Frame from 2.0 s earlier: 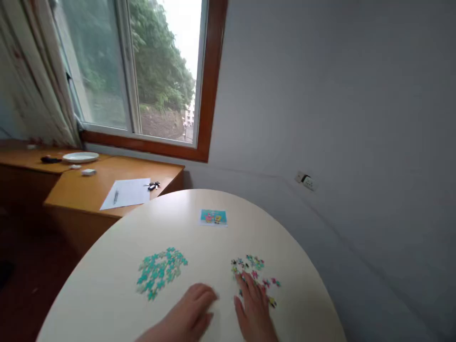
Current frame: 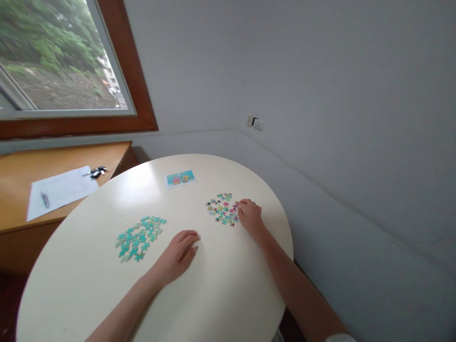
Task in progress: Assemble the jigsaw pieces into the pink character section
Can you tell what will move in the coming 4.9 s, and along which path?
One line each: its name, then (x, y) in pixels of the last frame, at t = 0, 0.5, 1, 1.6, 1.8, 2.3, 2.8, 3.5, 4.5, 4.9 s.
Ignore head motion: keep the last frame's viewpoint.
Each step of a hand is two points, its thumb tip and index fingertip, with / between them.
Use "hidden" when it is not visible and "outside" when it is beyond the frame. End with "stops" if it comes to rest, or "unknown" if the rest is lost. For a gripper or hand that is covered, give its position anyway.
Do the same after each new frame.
pink and blue jigsaw piece: hidden hidden hidden hidden hidden hidden hidden (186, 214) (181, 223) (181, 224)
pink jigsaw piece: hidden hidden hidden hidden hidden hidden (212, 213) (190, 211) hidden hidden
pile of teal jigsaw pieces: (140, 237) (140, 237) (140, 237) (143, 235) (144, 234) (150, 220) stops
left hand: (195, 247)/(201, 241) (194, 248)/(201, 242) (195, 248)/(202, 240) (159, 244)/(147, 225) (156, 242)/(143, 225) (167, 223)/(158, 211) (169, 221)/(167, 209) (168, 204)/(190, 204) (171, 205)/(194, 206) (172, 205)/(196, 206)
right hand: (240, 209)/(234, 204) (240, 209)/(237, 207) (239, 210)/(238, 207) (234, 209)/(234, 208) (234, 210)/(233, 208) (233, 208)/(233, 207) (208, 216)/(206, 217) (186, 213)/(187, 211) (184, 221)/(183, 222) (184, 221)/(184, 215)

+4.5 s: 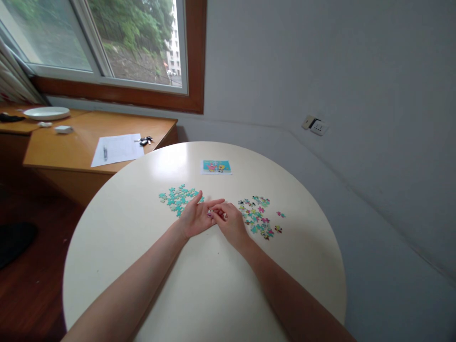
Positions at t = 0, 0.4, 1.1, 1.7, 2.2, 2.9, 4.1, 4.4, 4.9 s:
pink and blue jigsaw piece: (209, 213) (209, 214) (208, 213) (208, 212) (208, 213) (207, 214) (209, 211) (215, 204) (215, 203)
left hand: (204, 191)/(226, 200) (205, 191)/(228, 200) (203, 191)/(225, 199) (204, 192)/(225, 196) (203, 192)/(224, 196) (203, 191)/(223, 196) (205, 193)/(223, 198) (213, 201)/(220, 206) (214, 199)/(220, 205)
right hand: (212, 211)/(212, 213) (213, 212)/(214, 206) (218, 207)/(216, 201) (210, 214)/(208, 209) (208, 216)/(207, 211) (207, 218)/(206, 211) (211, 214)/(209, 208) (217, 208)/(216, 203) (218, 206)/(216, 201)

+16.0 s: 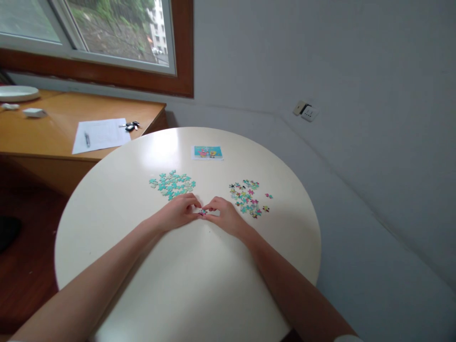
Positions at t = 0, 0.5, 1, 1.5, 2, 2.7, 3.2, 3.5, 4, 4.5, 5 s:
pink jigsaw piece: (204, 213) (206, 213) (206, 213) (206, 212) (206, 212) (206, 213) (205, 213) (205, 212) (208, 210) (214, 203) (211, 207)
right hand: (202, 216)/(201, 211) (204, 217)/(200, 211) (204, 216)/(200, 211) (205, 216)/(200, 212) (206, 215)/(201, 212) (206, 215)/(203, 213) (207, 215)/(204, 213) (207, 214)/(204, 213) (211, 210)/(206, 213) (216, 203)/(212, 207) (213, 207)/(210, 209)

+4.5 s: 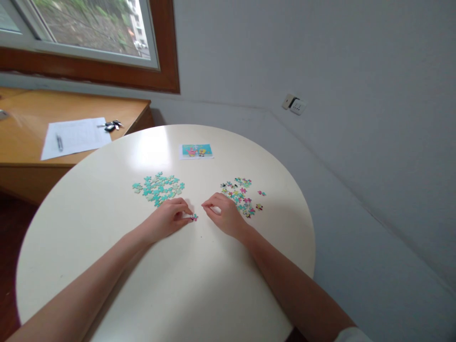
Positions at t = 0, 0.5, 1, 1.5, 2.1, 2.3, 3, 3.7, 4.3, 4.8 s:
pink jigsaw piece: (204, 206) (201, 210) (199, 216) stops
right hand: (206, 206)/(202, 210) (203, 210)/(201, 213) (201, 217)/(199, 218) (199, 217)/(198, 218) (200, 217)/(199, 219) (200, 217)/(199, 219) (200, 217)/(200, 220) (199, 218)/(200, 220) (199, 217)/(199, 218) (202, 214)/(199, 216)

